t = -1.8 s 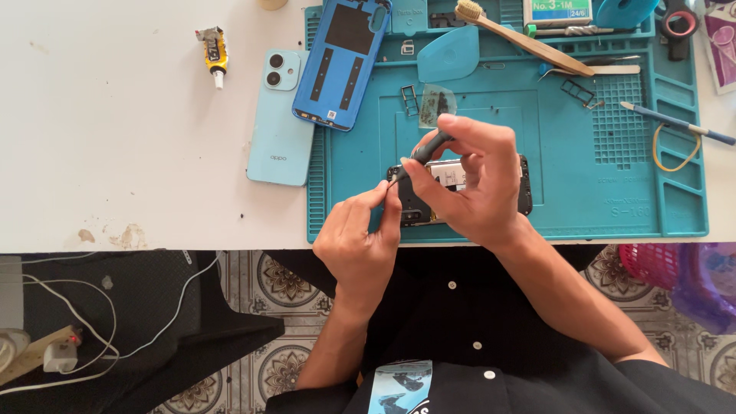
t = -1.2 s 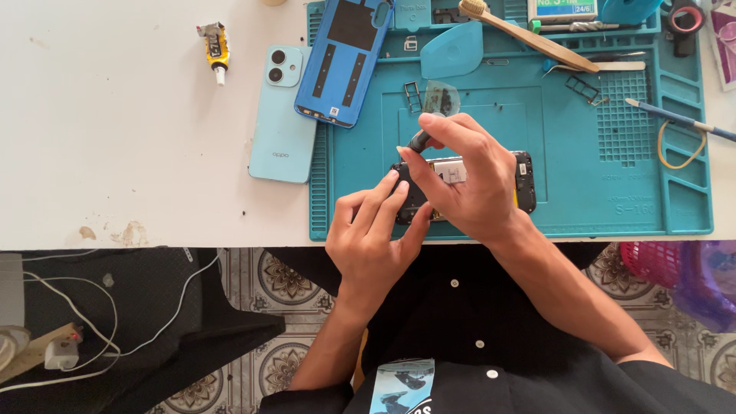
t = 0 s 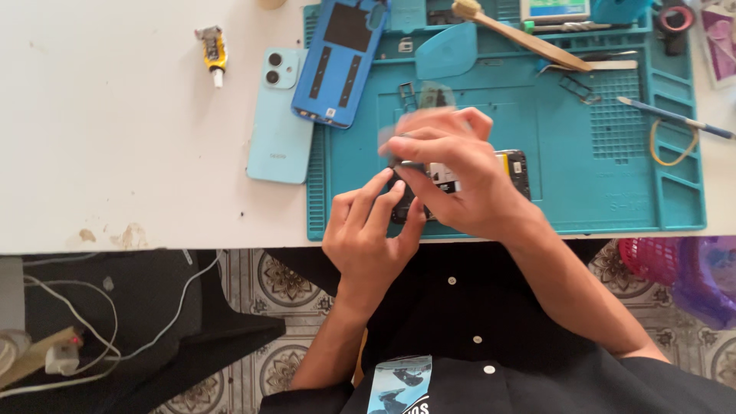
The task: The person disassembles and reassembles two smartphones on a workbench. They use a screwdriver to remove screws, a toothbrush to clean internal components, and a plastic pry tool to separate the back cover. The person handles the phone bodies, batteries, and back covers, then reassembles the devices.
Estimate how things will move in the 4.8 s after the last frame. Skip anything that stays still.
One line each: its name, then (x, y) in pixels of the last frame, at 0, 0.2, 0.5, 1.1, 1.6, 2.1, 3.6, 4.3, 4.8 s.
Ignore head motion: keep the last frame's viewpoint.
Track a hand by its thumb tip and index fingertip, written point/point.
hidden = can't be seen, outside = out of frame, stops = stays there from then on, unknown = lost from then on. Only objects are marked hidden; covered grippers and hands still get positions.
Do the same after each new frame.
gray precision screwdriver: (407, 162) (393, 150) (589, 62) (540, 36) (539, 113) (494, 198) (489, 203) (492, 207) (496, 207)
left hand: (414, 197)/(400, 185) (420, 195)/(405, 186) (450, 202)/(425, 166) (451, 198)/(422, 165) (462, 212)/(411, 178) (443, 236)/(426, 223) (440, 225)/(424, 221) (436, 217)/(427, 217) (439, 220)/(430, 218)
right hand: (404, 177)/(397, 154) (392, 185)/(381, 152) (555, 79)/(631, 43) (521, 59)/(553, 6) (524, 133)/(586, 74) (490, 209)/(542, 178) (485, 214)/(534, 186) (489, 218)/(543, 188) (495, 215)/(549, 186)

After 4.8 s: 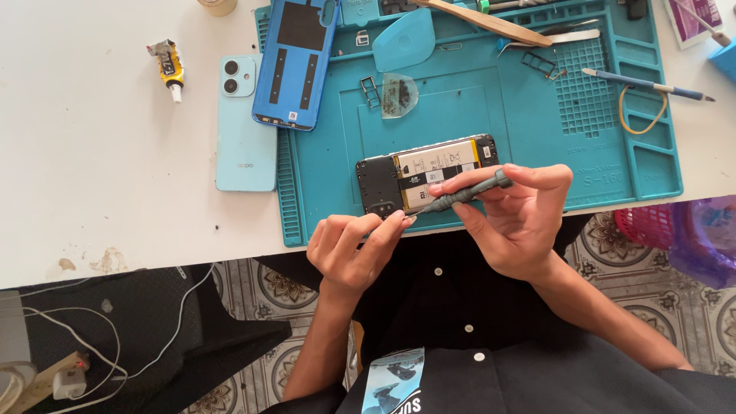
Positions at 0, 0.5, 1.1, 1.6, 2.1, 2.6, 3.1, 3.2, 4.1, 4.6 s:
gray precision screwdriver: (459, 197) (458, 193) (436, 208) (409, 210) (413, 201) (532, 83) (519, 70) (529, 76) (423, 151) (432, 161)
left hand: (408, 215)/(397, 213) (419, 219)/(387, 212) (413, 218)/(392, 218) (402, 213)/(391, 218) (396, 211)/(387, 225) (394, 213)/(387, 226) (395, 216)/(392, 229) (399, 210)/(391, 215) (341, 176)/(331, 173) (337, 197)/(331, 205)
right hand: (461, 204)/(506, 171) (457, 204)/(506, 172) (435, 216)/(450, 205) (421, 258)/(407, 216) (420, 228)/(406, 214) (505, 100)/(563, 72) (506, 78)/(556, 53) (513, 86)/(577, 57) (420, 163)/(463, 120) (430, 172)/(478, 133)

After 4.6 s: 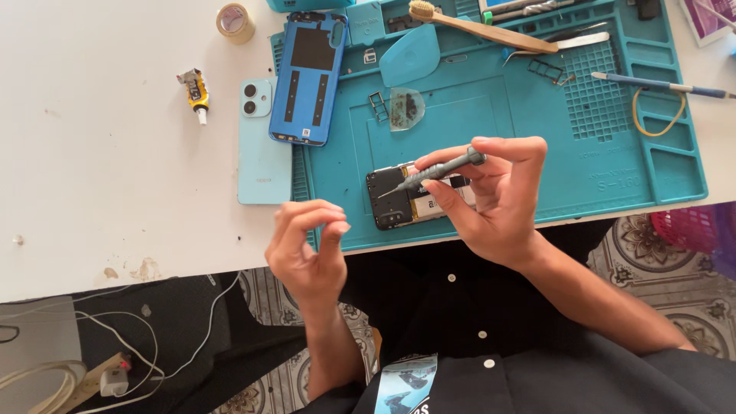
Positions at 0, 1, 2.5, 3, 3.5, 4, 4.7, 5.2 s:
gray precision screwdriver: (432, 174) (388, 196) (388, 215) (390, 214) (385, 211) (386, 212) (384, 225) (381, 238)
left hand: (344, 210)/(339, 217) (324, 202)/(340, 214) (375, 249)/(370, 236) (376, 244)/(371, 237) (376, 242)/(371, 237) (344, 215)/(338, 207) (353, 185)/(342, 188) (358, 184)/(349, 185)
right hand: (432, 184)/(474, 146) (390, 206)/(437, 168) (393, 229)/(393, 204) (396, 226)/(394, 200) (386, 245)/(378, 217) (386, 263)/(378, 214) (389, 246)/(371, 245) (387, 248)/(379, 261)

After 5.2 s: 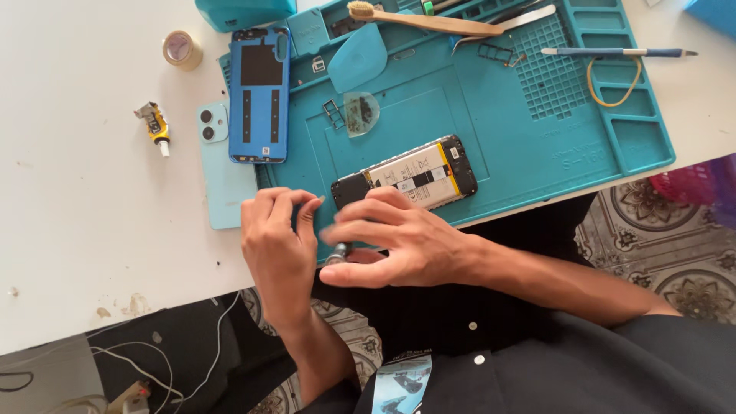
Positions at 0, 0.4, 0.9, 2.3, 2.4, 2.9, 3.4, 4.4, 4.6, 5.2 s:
gray precision screwdriver: (339, 253) (350, 241) (369, 200) (359, 193) (359, 190) (360, 188) (350, 201) (318, 218) (315, 223) (343, 199)
left hand: (317, 198)/(308, 201) (315, 205)/(307, 199) (309, 214)/(302, 205) (355, 232)/(321, 222) (354, 230)/(324, 228) (351, 230)/(325, 240) (348, 228)/(319, 229) (308, 235)/(309, 243) (310, 237)/(310, 245) (342, 219)/(329, 224)
right hand: (351, 260)/(333, 279) (357, 258)/(343, 255) (363, 212)/(373, 181) (362, 202)/(379, 164) (360, 201)/(376, 162) (361, 196)/(377, 160) (350, 209)/(348, 181) (350, 295)/(306, 230) (346, 294)/(304, 235) (348, 207)/(340, 179)

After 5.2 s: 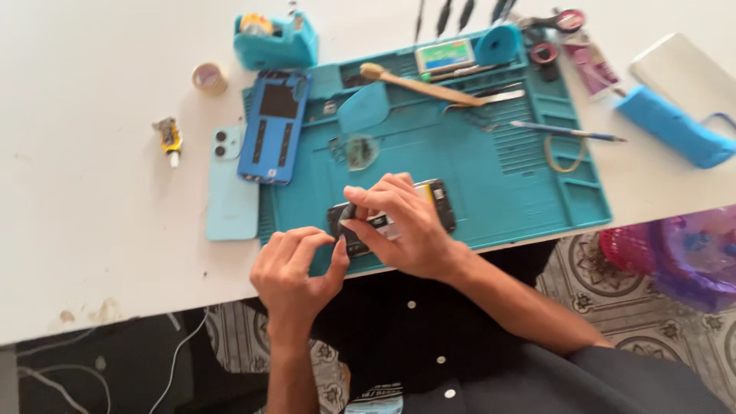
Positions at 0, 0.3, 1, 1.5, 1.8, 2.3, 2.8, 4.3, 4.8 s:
gray precision screwdriver: (347, 214) (361, 208) (535, 181) (515, 184) (508, 186) (511, 182) (505, 182) (450, 163) (450, 163)
opened smartphone with exposed battery: (392, 217) (392, 219) (393, 217) (393, 219) (394, 217) (398, 227) (396, 249) (393, 214) (393, 214)
left hand: (339, 236)/(327, 239) (369, 240)/(341, 208) (376, 252)/(354, 201) (384, 261)/(351, 201) (382, 256)/(348, 199) (384, 247)/(356, 223) (353, 259)/(351, 253) (393, 137)/(384, 139) (392, 127)/(371, 127)
right hand: (349, 223)/(349, 195) (369, 218)/(378, 200) (580, 180)/(601, 188) (553, 182)/(573, 188) (541, 184)/(552, 180) (543, 181)/(554, 177) (526, 187)/(524, 178) (537, 151)/(536, 135) (522, 155)/(520, 145)

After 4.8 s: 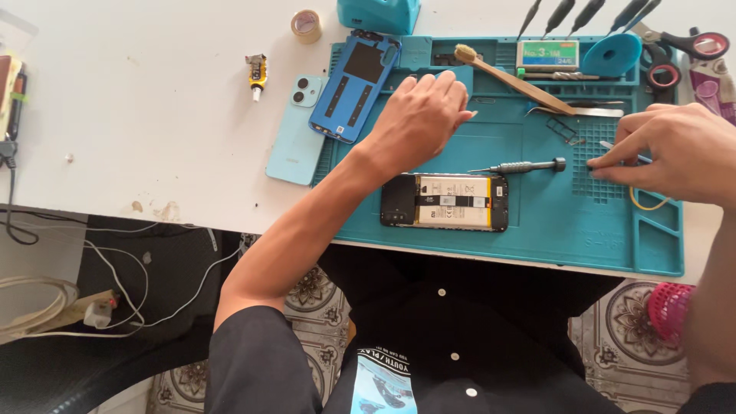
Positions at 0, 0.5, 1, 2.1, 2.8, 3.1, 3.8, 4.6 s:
left hand: (472, 113)/(450, 107) (517, 96)/(505, 90) (499, 79)/(481, 80) (496, 81)/(480, 93) (501, 86)/(500, 92) (499, 90)/(499, 96) (499, 95)/(501, 95) (502, 96)/(507, 96)
right hand: (600, 179)/(601, 169) (589, 173)/(594, 164) (615, 167)/(611, 156) (513, 128)/(515, 120) (505, 104)/(506, 91) (507, 103)/(513, 103) (508, 99)/(522, 95) (515, 95)/(515, 90)

